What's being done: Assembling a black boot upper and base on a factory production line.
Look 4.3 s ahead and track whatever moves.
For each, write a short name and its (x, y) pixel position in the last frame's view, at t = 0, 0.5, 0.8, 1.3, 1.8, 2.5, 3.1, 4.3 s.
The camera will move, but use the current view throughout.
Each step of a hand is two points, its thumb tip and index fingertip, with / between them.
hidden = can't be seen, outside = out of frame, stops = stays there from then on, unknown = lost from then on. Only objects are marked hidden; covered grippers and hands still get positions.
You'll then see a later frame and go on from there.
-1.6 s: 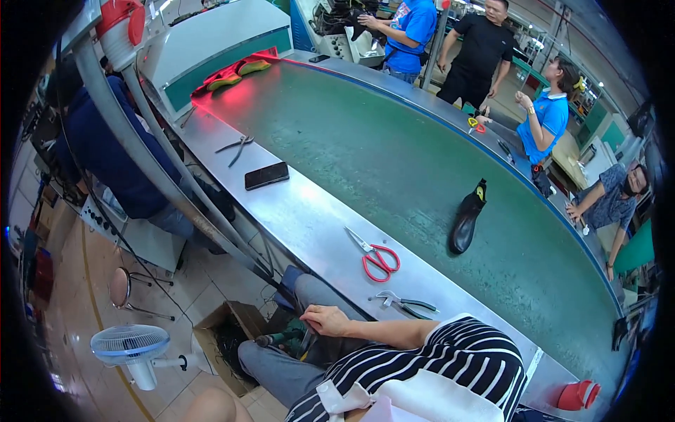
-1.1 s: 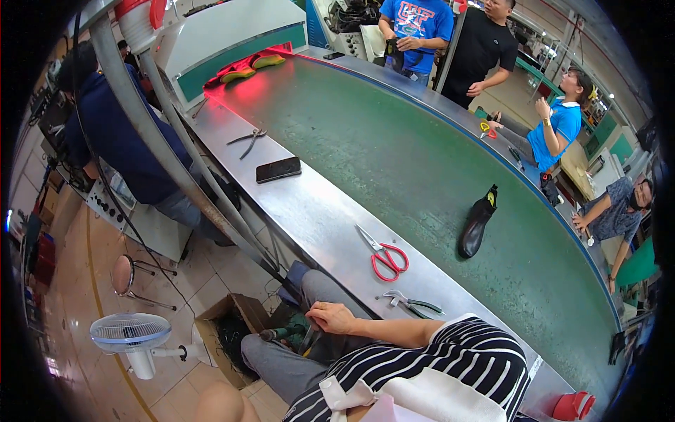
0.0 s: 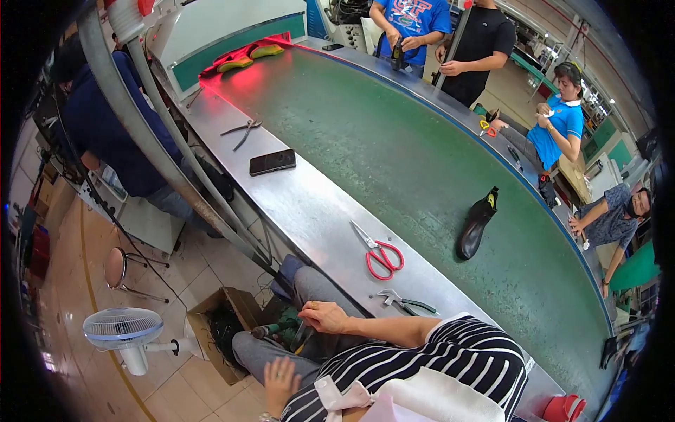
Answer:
left hand: (296, 374)/(291, 364) (305, 373)/(301, 367) (304, 373)/(300, 366) (302, 373)/(299, 366) (304, 378)/(298, 363) (306, 383)/(296, 364) (311, 379)/(298, 364) (302, 371)/(298, 364)

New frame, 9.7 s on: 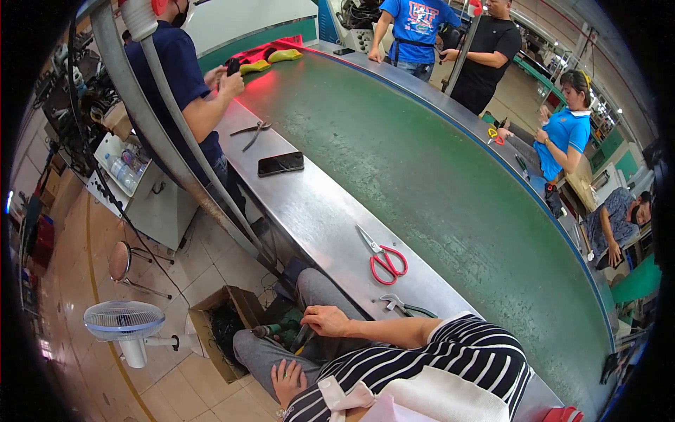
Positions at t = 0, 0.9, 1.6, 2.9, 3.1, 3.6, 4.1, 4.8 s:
right hand: (310, 325)/(304, 323) (308, 324)/(300, 320) (307, 325)/(299, 321) (308, 326)/(301, 324) (309, 326)/(301, 324) (293, 323)/(282, 319) (381, 373)/(358, 382) (294, 315)/(294, 314)

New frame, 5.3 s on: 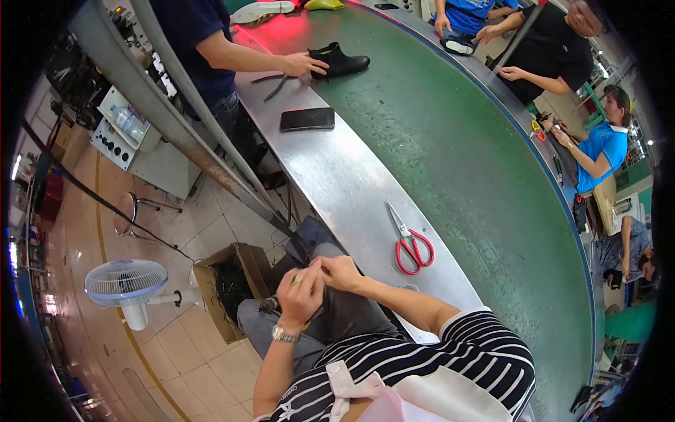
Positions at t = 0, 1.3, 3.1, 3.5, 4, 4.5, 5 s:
left hand: (318, 274)/(321, 264) (309, 356)/(309, 350) stops
right hand: (316, 271)/(317, 266) (314, 267)/(315, 263) (312, 270)/(313, 264) (312, 269)/(313, 265) (308, 285)/(311, 281) stops

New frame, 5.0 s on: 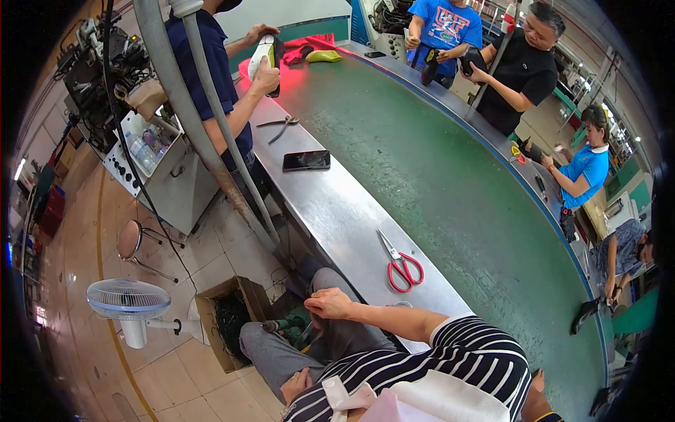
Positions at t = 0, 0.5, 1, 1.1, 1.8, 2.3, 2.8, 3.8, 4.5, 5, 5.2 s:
left hand: (308, 377)/(307, 370) (307, 376)/(306, 369) (306, 376)/(306, 369) (306, 376)/(306, 369) (303, 349)/(304, 342) (273, 352)/(272, 347) unknown
right hand: (310, 308)/(311, 306) (310, 309)/(313, 307) (310, 309)/(312, 307) (310, 309)/(311, 307) (324, 327)/(324, 324) stops

